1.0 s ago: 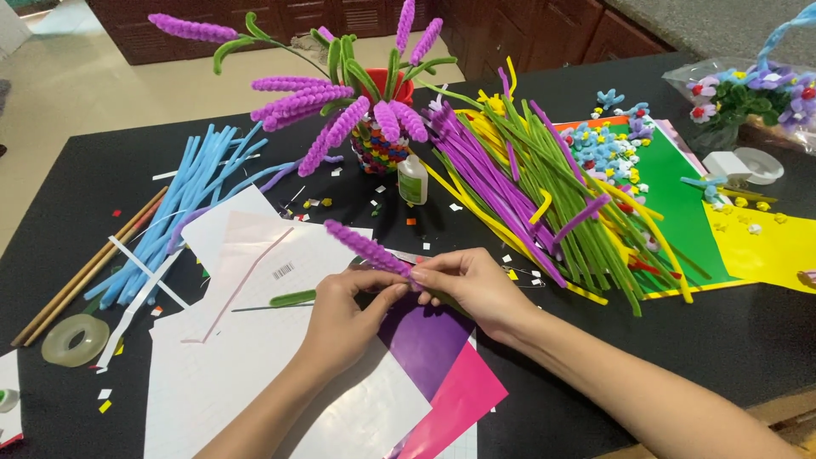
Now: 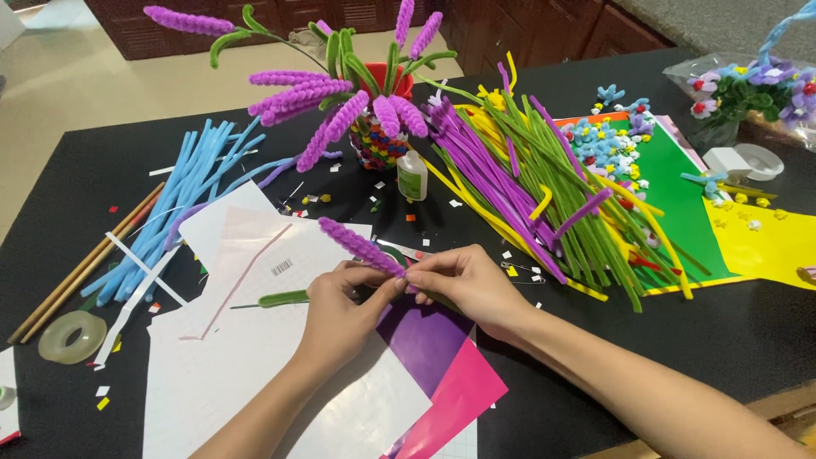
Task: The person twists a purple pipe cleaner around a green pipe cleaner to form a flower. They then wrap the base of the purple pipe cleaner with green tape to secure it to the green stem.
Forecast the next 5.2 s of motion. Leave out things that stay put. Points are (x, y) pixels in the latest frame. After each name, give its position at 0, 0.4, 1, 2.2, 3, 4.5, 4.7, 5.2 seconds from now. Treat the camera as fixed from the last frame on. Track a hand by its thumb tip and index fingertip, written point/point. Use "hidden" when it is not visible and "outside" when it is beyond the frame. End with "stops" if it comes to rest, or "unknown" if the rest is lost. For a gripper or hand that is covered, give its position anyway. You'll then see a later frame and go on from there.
left hand: (406, 278)/(402, 274) (408, 282)/(406, 277) (408, 286)/(411, 277) (403, 285)/(408, 281) (404, 284)/(405, 289) (402, 279)/(403, 280) (402, 277)/(403, 284) (406, 284)/(405, 291)
right hand: (409, 280)/(401, 275) (413, 287)/(403, 278) (415, 281)/(406, 282) (416, 278)/(408, 279) (412, 278)/(409, 278) (413, 293)/(407, 275) (413, 279)/(401, 277) (411, 293)/(412, 307)

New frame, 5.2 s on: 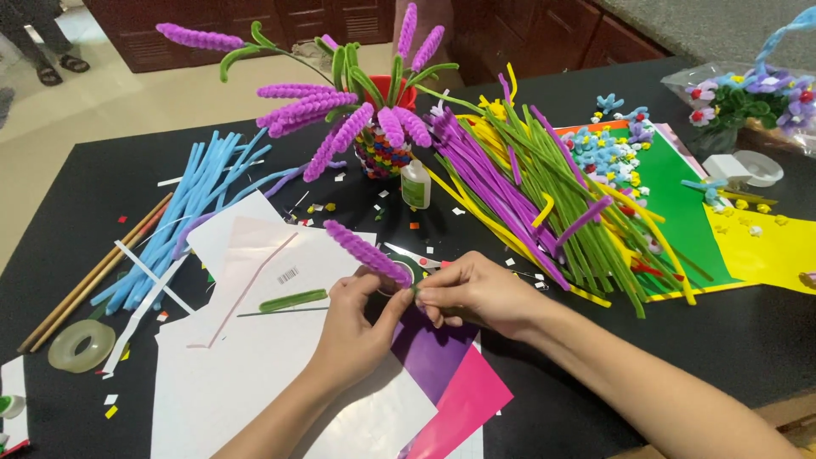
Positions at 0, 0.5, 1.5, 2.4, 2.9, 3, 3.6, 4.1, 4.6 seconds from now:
left hand: (411, 292)/(410, 300) (415, 298)/(420, 299) (411, 293)/(415, 292) (412, 294)/(419, 294) (411, 294)/(413, 302) (409, 291)/(410, 300) (410, 295)/(423, 283) (416, 297)/(421, 293) (410, 291)/(414, 285)
right hand: (415, 301)/(417, 316) (426, 311)/(435, 329) (422, 301)/(422, 309) (417, 299)/(418, 313) (421, 299)/(429, 313) (417, 286)/(415, 305) (420, 295)/(425, 308) (423, 294)/(410, 302) (417, 294)/(405, 303)

